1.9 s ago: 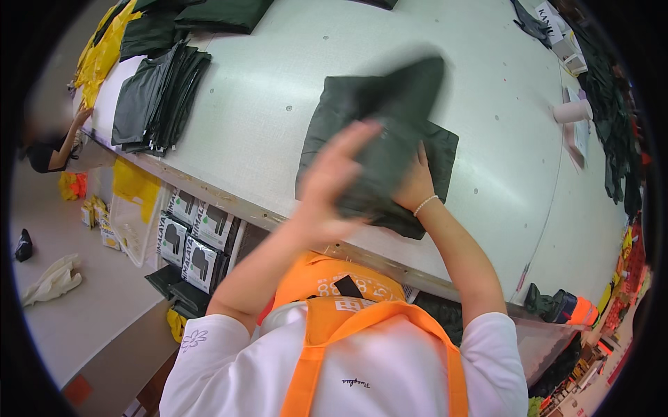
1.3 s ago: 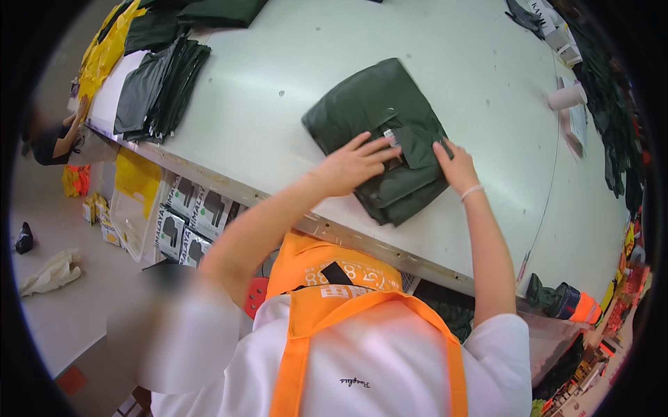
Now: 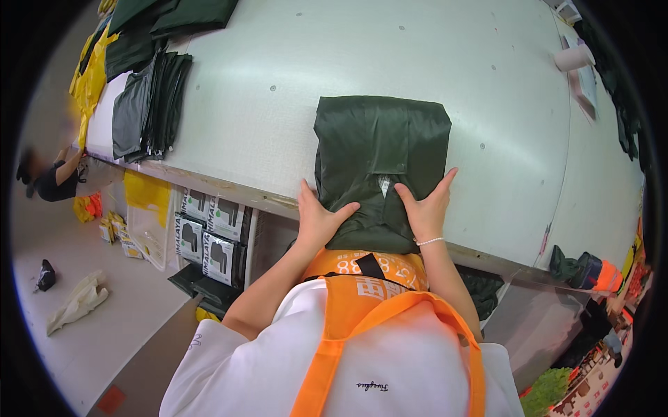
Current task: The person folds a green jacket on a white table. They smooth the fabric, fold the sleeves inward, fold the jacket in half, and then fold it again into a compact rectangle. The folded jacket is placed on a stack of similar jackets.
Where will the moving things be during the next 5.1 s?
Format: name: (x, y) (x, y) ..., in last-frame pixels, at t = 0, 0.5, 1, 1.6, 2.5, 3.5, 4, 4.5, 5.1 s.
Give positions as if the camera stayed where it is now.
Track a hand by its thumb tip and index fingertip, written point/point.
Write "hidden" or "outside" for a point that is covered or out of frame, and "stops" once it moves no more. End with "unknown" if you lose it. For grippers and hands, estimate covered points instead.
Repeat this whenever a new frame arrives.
folded dark green jacket: (381, 170) (375, 163) (329, 100) (336, 98) (397, 136) (313, 199) (328, 168) (355, 199) (399, 170)
dark green zip pouch: (134, 109) (134, 109) (134, 109) (134, 109) (200, 67) (320, 101) (342, 89) (314, 130) (323, 105)
left hand: (356, 206)/(311, 180) (348, 193)/(334, 183) (340, 154)/(338, 148) (160, 88)/(162, 83) (237, 99)/(245, 81) (330, 125)/(334, 124) (287, 170)/(285, 141) (330, 235)/(322, 233) (371, 206)/(373, 199)
right hand: (399, 186)/(449, 169) (396, 192)/(436, 146) (307, 144)/(335, 108) (330, 149)/(346, 108) (385, 170)/(399, 156) (342, 254)/(344, 219) (336, 210)/(350, 181) (339, 190)/(355, 173) (362, 176)/(366, 163)

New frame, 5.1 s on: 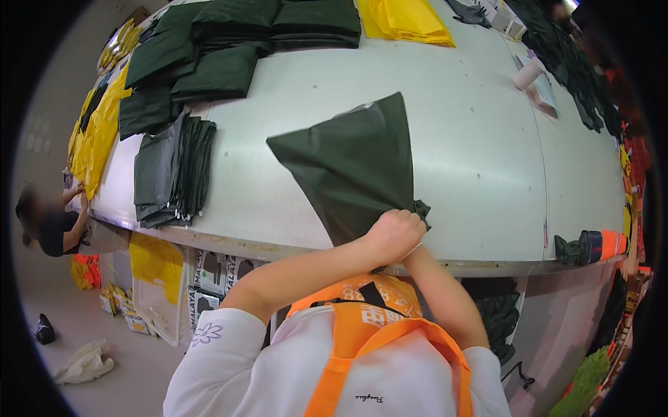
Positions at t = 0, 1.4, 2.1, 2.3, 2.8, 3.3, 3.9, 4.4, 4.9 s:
folded dark green jacket: (417, 214) (344, 187) (366, 168) (395, 158) (405, 161) (421, 164) (422, 181) hidden hidden
dark green zip pouch: (353, 167) (357, 149) (365, 142) (380, 139) (377, 143) (383, 145) (380, 144) (378, 154) (375, 168)
left hand: (412, 240)/(413, 234) (360, 211)/(359, 197) (385, 225)/(374, 211) (371, 178)/(388, 127) (386, 187)/(417, 163) (388, 177)/(416, 144) (390, 192)/(415, 176) (403, 198)/(420, 184) (421, 180)/(422, 165)
right hand: (388, 225)/(390, 214) (348, 204)/(363, 169) (383, 199)/(374, 205) (386, 197)/(375, 206) (385, 196)/(374, 205) (430, 188)/(433, 190) (425, 201)/(433, 199) (358, 244)/(360, 230) (408, 235)/(406, 231)

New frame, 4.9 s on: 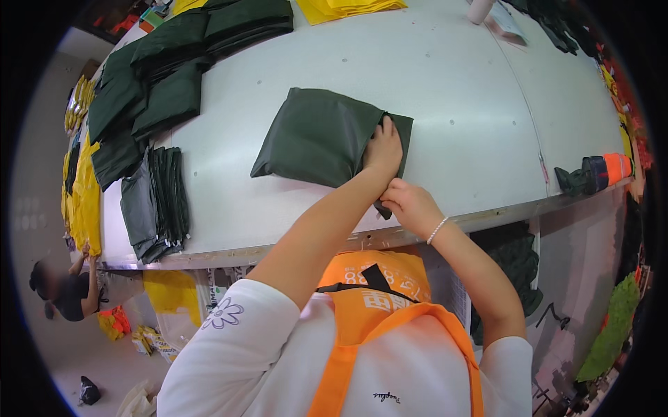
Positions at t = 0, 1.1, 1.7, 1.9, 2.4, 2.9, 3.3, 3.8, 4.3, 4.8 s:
dark green zip pouch: (332, 144) (333, 196) (335, 199) (329, 198) (336, 198) stops
left hand: (390, 142)/(387, 126) (399, 224)/(403, 194) (364, 171)/(359, 144) (378, 181)/(372, 154) (380, 186)/(378, 165) (379, 186)/(377, 165) (380, 183)/(376, 165) (384, 189)/(384, 163) (363, 187)/(361, 170) (368, 176)/(376, 157)
right hand: (386, 203)/(383, 200) (412, 224)/(413, 224) (400, 179)/(405, 165) (393, 170)/(395, 166) (376, 156)/(371, 145) (371, 149)/(371, 148) (366, 144)/(368, 148) (405, 185)/(409, 176) (366, 186)/(367, 183) (374, 152)/(371, 147)

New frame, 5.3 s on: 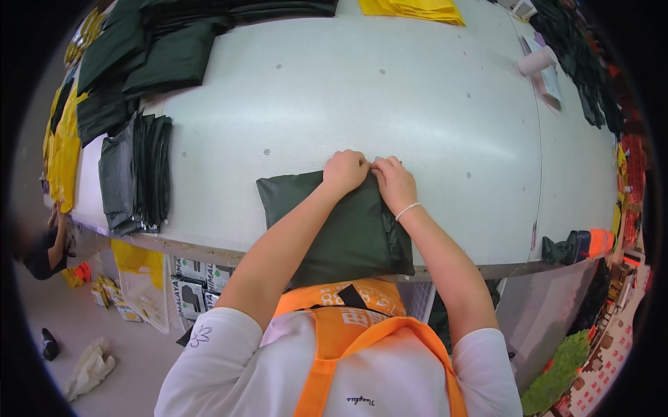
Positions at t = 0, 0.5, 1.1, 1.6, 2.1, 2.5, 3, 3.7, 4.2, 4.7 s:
Himalaya labeled plastic package: hidden hidden hidden hidden hidden (346, 244) (283, 263) (220, 274) (238, 275) (238, 275)
left hand: (364, 164)/(361, 162) (369, 162)/(362, 164) (384, 186)/(359, 173) (381, 179)/(356, 173) (383, 181)/(359, 171) (394, 315)/(393, 290) (251, 308)/(231, 304) (217, 307)/(212, 308) (337, 263)/(337, 242) (441, 271)/(438, 242)
right hand: (375, 170)/(376, 169) (392, 210)/(391, 210) (386, 233)/(386, 227) (382, 214)/(381, 208) (384, 280)/(386, 270) (433, 236)/(412, 236) (327, 289)/(320, 247) (256, 287)/(257, 275) (390, 295)/(391, 295) (424, 280)/(428, 278)

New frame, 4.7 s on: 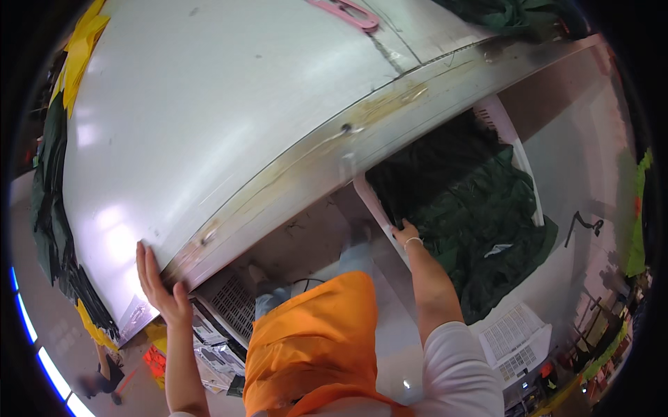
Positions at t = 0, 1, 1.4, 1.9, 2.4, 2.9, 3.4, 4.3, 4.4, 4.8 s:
green hooded rain jacket: (478, 224) (484, 205) (489, 193) (487, 206) (163, 392) (149, 413) (153, 389) outside outside hidden
left hand: (177, 282)/(147, 248) (165, 287)/(140, 256) (169, 283)/(142, 251) (188, 272)/(157, 248) outside/(149, 366) (147, 399)/(110, 356) (144, 385)/(120, 352) (132, 397)/(113, 381) (121, 400)/(104, 386) unknown
right hand: (392, 226)/(402, 217) (475, 207)/(483, 208) (486, 174)/(492, 186) (468, 282)/(465, 271) unknown

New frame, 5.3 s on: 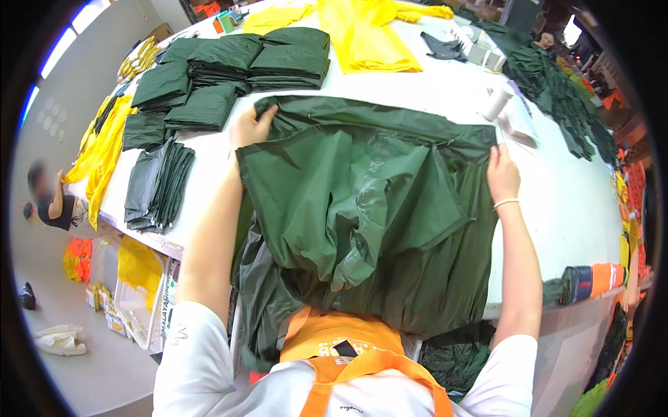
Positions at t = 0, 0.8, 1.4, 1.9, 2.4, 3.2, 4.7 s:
green hooded rain jacket: (365, 219) (360, 224) (343, 231) (351, 232) (360, 232) (350, 233) (352, 230)
left hand: (275, 108)/(268, 107) (256, 172)/(258, 176) (359, 258)/(363, 257) (361, 236)/(363, 238) (313, 217)/(311, 205) (303, 177)/(290, 161) (352, 242)/(346, 238)
right hand: (493, 148)/(495, 150) (423, 244)/(425, 256) (445, 213)/(453, 200) (351, 270)/(353, 272) (425, 264)/(420, 249) (442, 207)/(444, 213) (461, 193)/(462, 202)

